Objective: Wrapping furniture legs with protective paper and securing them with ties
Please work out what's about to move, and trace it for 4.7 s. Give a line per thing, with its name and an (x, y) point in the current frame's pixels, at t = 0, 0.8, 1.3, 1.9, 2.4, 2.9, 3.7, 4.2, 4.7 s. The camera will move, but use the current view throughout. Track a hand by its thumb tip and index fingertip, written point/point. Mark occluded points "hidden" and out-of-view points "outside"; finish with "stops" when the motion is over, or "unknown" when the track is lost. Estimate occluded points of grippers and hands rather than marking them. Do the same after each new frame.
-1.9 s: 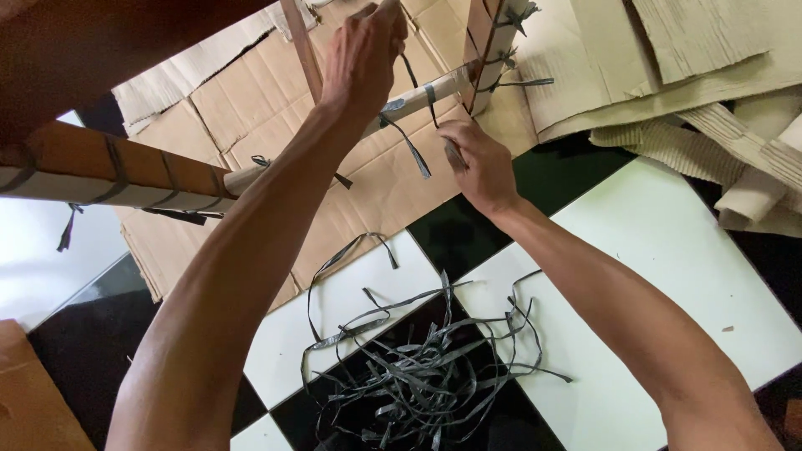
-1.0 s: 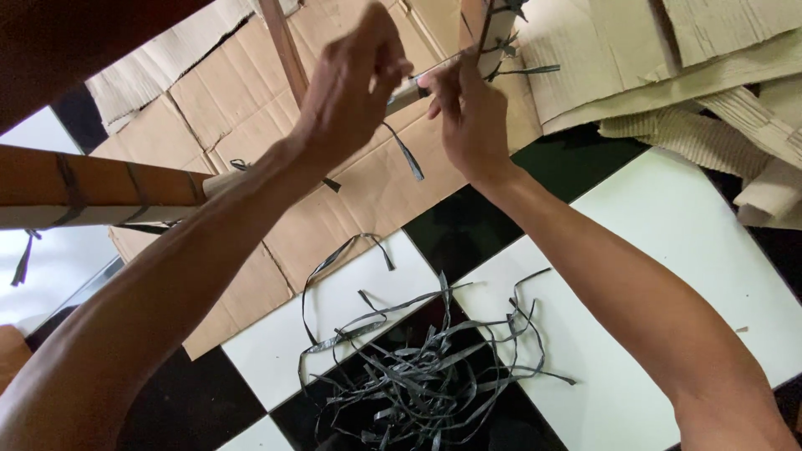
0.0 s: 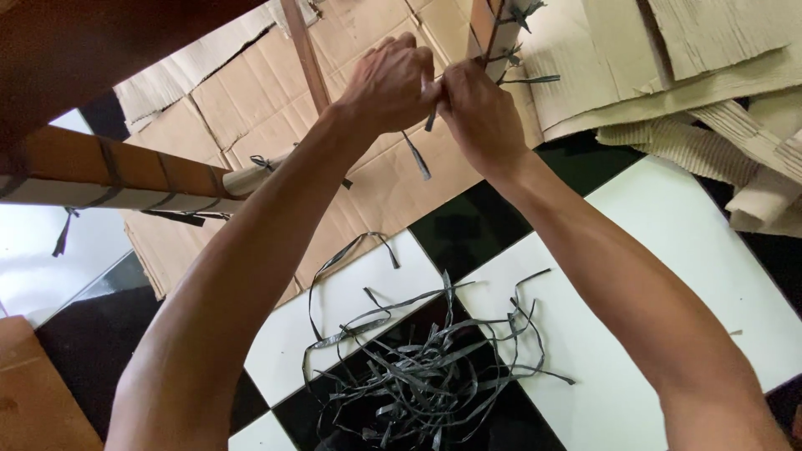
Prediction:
black plastic tie strip: (434, 100) (437, 70) (430, 85) (437, 85) (440, 70) (442, 62) (435, 64) stops
left hand: (439, 79)/(427, 81) (436, 53)/(429, 63) (427, 71)/(424, 70) (433, 87)/(437, 86) (436, 73)/(431, 73) (441, 66)/(432, 63) (435, 57)/(423, 44) (422, 56)/(436, 52) (431, 60)/(445, 55)
right hand: (441, 97)/(448, 83) (441, 67)/(451, 73) (447, 118)/(452, 123) (443, 78)/(447, 73) (441, 81)/(441, 81) (436, 86)/(441, 86) (433, 67)/(443, 53) (436, 69)/(447, 66) (437, 68)/(449, 68)

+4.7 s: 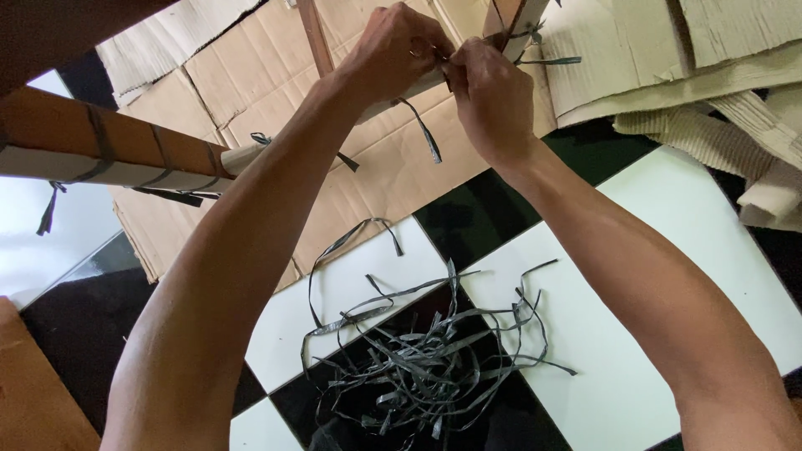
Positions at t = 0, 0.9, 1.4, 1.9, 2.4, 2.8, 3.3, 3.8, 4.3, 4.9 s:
black plastic tie strip: (444, 64) (445, 75) (442, 74) (450, 71) (419, 43) stops
tangled pile of black ties: (430, 356) (430, 356) (430, 356) (430, 356) (430, 356) (430, 356) (430, 356) (430, 356) (371, 362) (363, 296)
left hand: (438, 53)/(453, 49) (440, 58)/(443, 57) (437, 63)/(437, 55) (444, 42)/(434, 27) (427, 42)/(432, 18) outside (277, 302)/(283, 276) (224, 323)/(224, 285) (291, 344)/(301, 299) (289, 358)/(299, 315)
right hand: (444, 62)/(457, 63) (447, 66)/(452, 58) (454, 85)/(453, 81) (457, 95)/(454, 88) (469, 106)/(470, 97) (493, 161)/(496, 163) (506, 202)/(505, 194) (493, 249)/(493, 229) outside/(417, 424) (420, 315)/(421, 295)

